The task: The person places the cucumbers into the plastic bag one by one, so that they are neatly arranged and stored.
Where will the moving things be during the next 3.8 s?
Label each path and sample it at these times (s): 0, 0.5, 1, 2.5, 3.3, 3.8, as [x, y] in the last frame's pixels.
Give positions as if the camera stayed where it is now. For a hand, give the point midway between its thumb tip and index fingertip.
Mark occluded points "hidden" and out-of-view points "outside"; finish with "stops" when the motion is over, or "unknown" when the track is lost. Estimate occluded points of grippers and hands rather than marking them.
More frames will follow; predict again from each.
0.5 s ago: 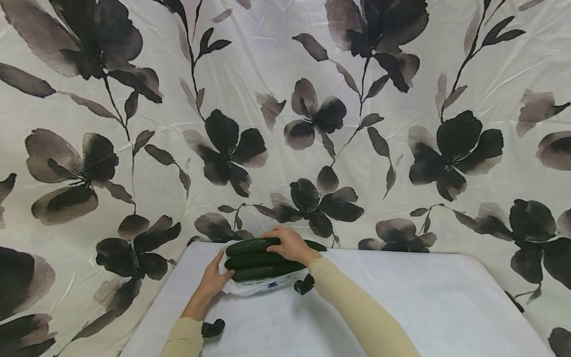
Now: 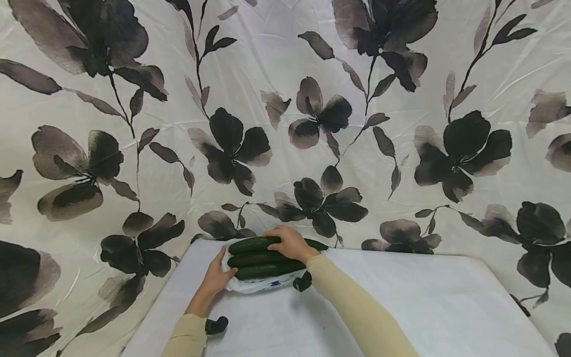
right hand: [257, 241] [256, 243] [256, 244] [256, 244] [286, 242] unknown

